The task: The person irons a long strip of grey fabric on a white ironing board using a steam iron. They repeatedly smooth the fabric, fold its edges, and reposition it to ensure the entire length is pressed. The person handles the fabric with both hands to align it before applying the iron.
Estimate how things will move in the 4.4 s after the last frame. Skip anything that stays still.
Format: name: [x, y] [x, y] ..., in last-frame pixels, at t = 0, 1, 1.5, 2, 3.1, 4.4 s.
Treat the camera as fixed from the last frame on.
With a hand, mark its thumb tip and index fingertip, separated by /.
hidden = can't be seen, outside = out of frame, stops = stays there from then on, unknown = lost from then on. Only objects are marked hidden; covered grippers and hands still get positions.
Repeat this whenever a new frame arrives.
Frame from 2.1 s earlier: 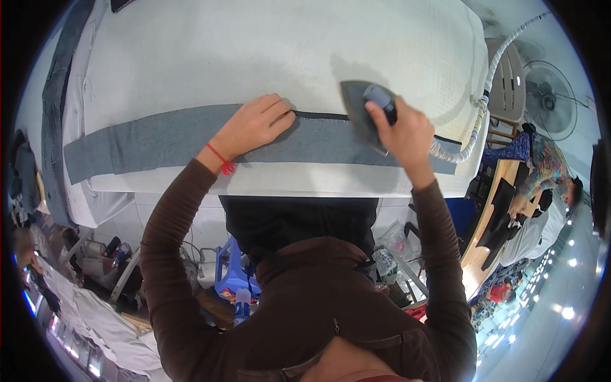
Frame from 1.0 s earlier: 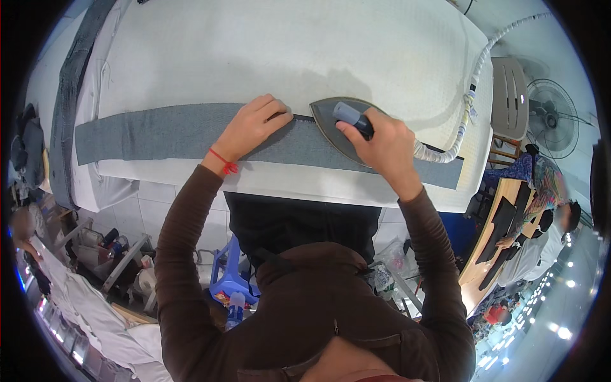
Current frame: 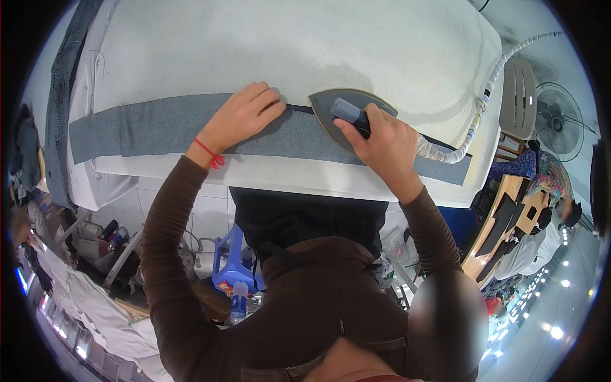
steam iron: [347, 117] [427, 54] stops
long grey fabric strip: [277, 134] [321, 134] [334, 133] [326, 131] [331, 134] [323, 136]
left hand: [268, 115]/[280, 104] [276, 103]/[273, 100] [264, 101]/[265, 93] [266, 99]/[266, 93] [296, 105]/[302, 101] [308, 138]/[318, 112]
right hand: [338, 123]/[372, 128] [491, 152]/[489, 154] [461, 149]/[461, 155] [464, 151]/[464, 155] [377, 133]/[377, 125] [340, 142]/[336, 116]

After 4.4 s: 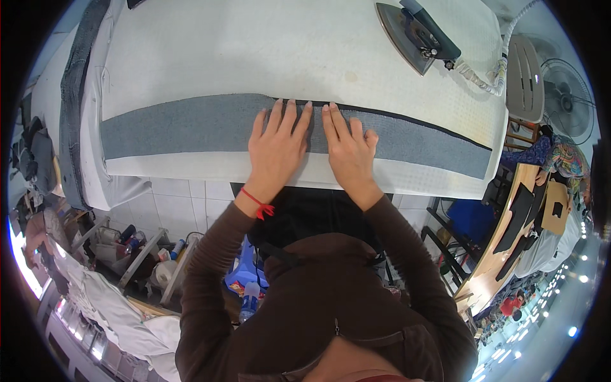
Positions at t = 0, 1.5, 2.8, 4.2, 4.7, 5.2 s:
steam iron: [415, 36] [366, 100] [353, 107] [325, 106] [303, 100] [362, 10]
long grey fabric strip: [317, 129] [323, 130] [299, 127] [281, 127] [276, 127] [312, 126]
left hand: [301, 131]/[309, 105] [304, 126]/[308, 103] [253, 113]/[262, 103] [233, 116]/[245, 102] [230, 114]/[239, 101] [231, 111]/[234, 101]
right hand: [335, 134]/[328, 108] [359, 103]/[378, 91] [344, 119]/[366, 105] [313, 119]/[337, 105] [292, 110]/[319, 93] [447, 24]/[456, 16]

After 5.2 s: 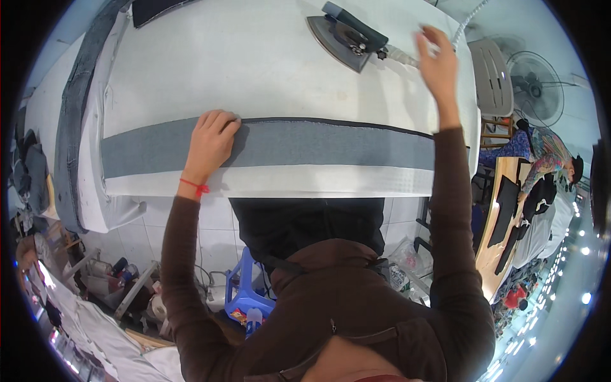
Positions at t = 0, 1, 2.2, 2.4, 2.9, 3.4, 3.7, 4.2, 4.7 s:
steam iron: [346, 37] [346, 37] [340, 36] [339, 45] [333, 111] [330, 120] [325, 121] [344, 95] [326, 117]
long grey fabric strip: [307, 142] [344, 146] [346, 149] [343, 147] [337, 152] [334, 156] [331, 157] [335, 147] [335, 156]
left hand: [234, 131]/[236, 121] [228, 123]/[224, 118] [264, 136]/[271, 126] [264, 136]/[273, 126] [264, 138]/[271, 129] [252, 133]/[261, 122] [251, 135]/[258, 123] [248, 132]/[253, 123] [244, 135]/[252, 126]
right hand: [416, 41]/[424, 33] [476, 149]/[477, 151] [339, 21]/[351, 15] [331, 28]/[350, 33] [331, 109]/[351, 102] [325, 129]/[349, 118] [319, 132]/[343, 119] [338, 92]/[358, 88] [320, 126]/[344, 116]

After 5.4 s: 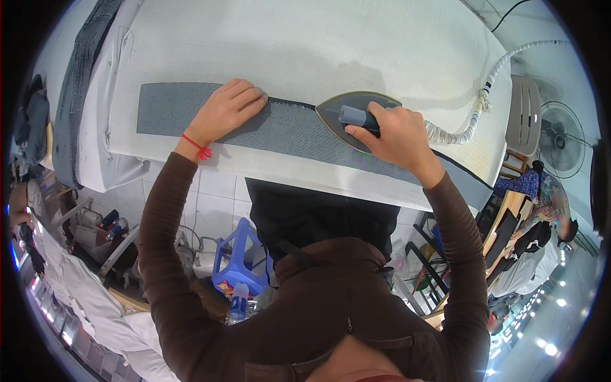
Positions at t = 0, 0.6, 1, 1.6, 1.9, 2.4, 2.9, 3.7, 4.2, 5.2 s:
steam iron: [355, 118] [352, 117] [373, 121] [347, 114] [346, 114] [352, 116] [393, 114] [428, 50] stops
long grey fabric strip: [355, 159] [353, 158] [351, 149] [352, 157] [350, 157] [347, 153] [354, 146] [399, 160] [408, 163] [367, 152]
left hand: [252, 110]/[264, 97] [255, 110]/[266, 98] [265, 113]/[275, 102] [265, 115]/[277, 102] [266, 115]/[277, 101] [256, 113]/[266, 103] [255, 111]/[263, 104] [250, 98]/[251, 87] [247, 98]/[247, 91] [228, 100]/[225, 88]
right hand: [348, 132]/[375, 122] [346, 130]/[372, 120] [368, 128]/[391, 122] [340, 125]/[367, 114] [337, 126]/[365, 115] [341, 124]/[370, 117] [391, 112]/[411, 109] [487, 194]/[483, 194] [486, 182]/[479, 181] [379, 137]/[382, 129]

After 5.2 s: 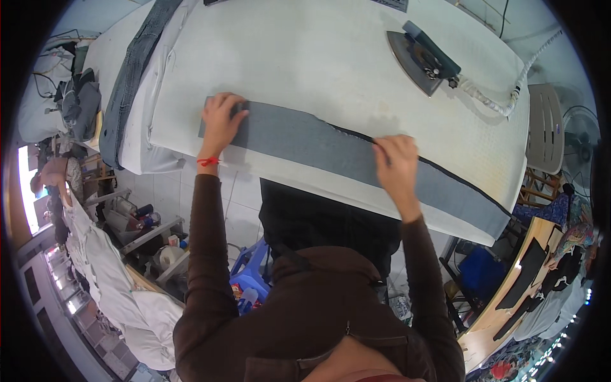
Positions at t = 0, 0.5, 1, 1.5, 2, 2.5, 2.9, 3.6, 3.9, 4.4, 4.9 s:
steam iron: [421, 58] [421, 58] [421, 58] [421, 58] [421, 58] [421, 64] [401, 107] [376, 140] [367, 139] [359, 138] [373, 130]
long grey fabric strip: [368, 162] [381, 166] [383, 166] [384, 168] [391, 169] [389, 168] [397, 170] [383, 175] [376, 175] [370, 175] [372, 170]
left hand: [248, 112]/[246, 101] [289, 115]/[287, 110] [278, 126]/[284, 120] [308, 147]/[303, 117] [312, 152]/[315, 123] [310, 151]/[315, 123] [309, 149]/[315, 122] [304, 148]/[309, 125] [301, 147]/[302, 123] [287, 128]/[285, 115] [305, 122]/[284, 118]
right hand: [379, 148]/[381, 140] [332, 127]/[329, 123] [336, 138]/[329, 126] [336, 160]/[331, 133] [336, 165]/[330, 137] [414, 35]/[430, 45] [396, 93]/[417, 100] [360, 148]/[388, 142] [351, 150]/[379, 142] [342, 148]/[370, 139] [360, 131]/[383, 126]

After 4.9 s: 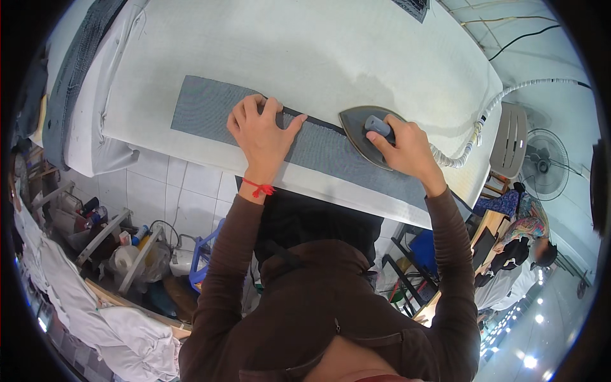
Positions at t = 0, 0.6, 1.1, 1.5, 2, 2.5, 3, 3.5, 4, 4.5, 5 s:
steam iron: [371, 134] [353, 133] [345, 131] [327, 124] [326, 124] [324, 123] [295, 108] [300, 114] [297, 112] [286, 107] [281, 105]
long grey fabric strip: [372, 176] [367, 179] [361, 174] [356, 176] [352, 175] [349, 173] [357, 175] [346, 171] [320, 162] [317, 159] [317, 156]
left hand: [302, 117]/[278, 111] [269, 112]/[269, 103] [251, 116]/[261, 107] [248, 110]/[257, 101] [235, 97]/[244, 86] [229, 106]/[235, 96] [227, 108]/[234, 97] [226, 97]/[230, 89] [210, 99]/[216, 91] [203, 103]/[211, 91] [192, 98]/[197, 85]
right hand: [366, 137]/[385, 133] [341, 144]/[368, 139] [335, 143]/[361, 137] [314, 136]/[343, 128] [313, 133]/[341, 125] [311, 133]/[340, 126] [281, 124]/[312, 114] [281, 125]/[316, 117] [279, 120]/[314, 113] [272, 116]/[307, 109] [264, 109]/[297, 102]

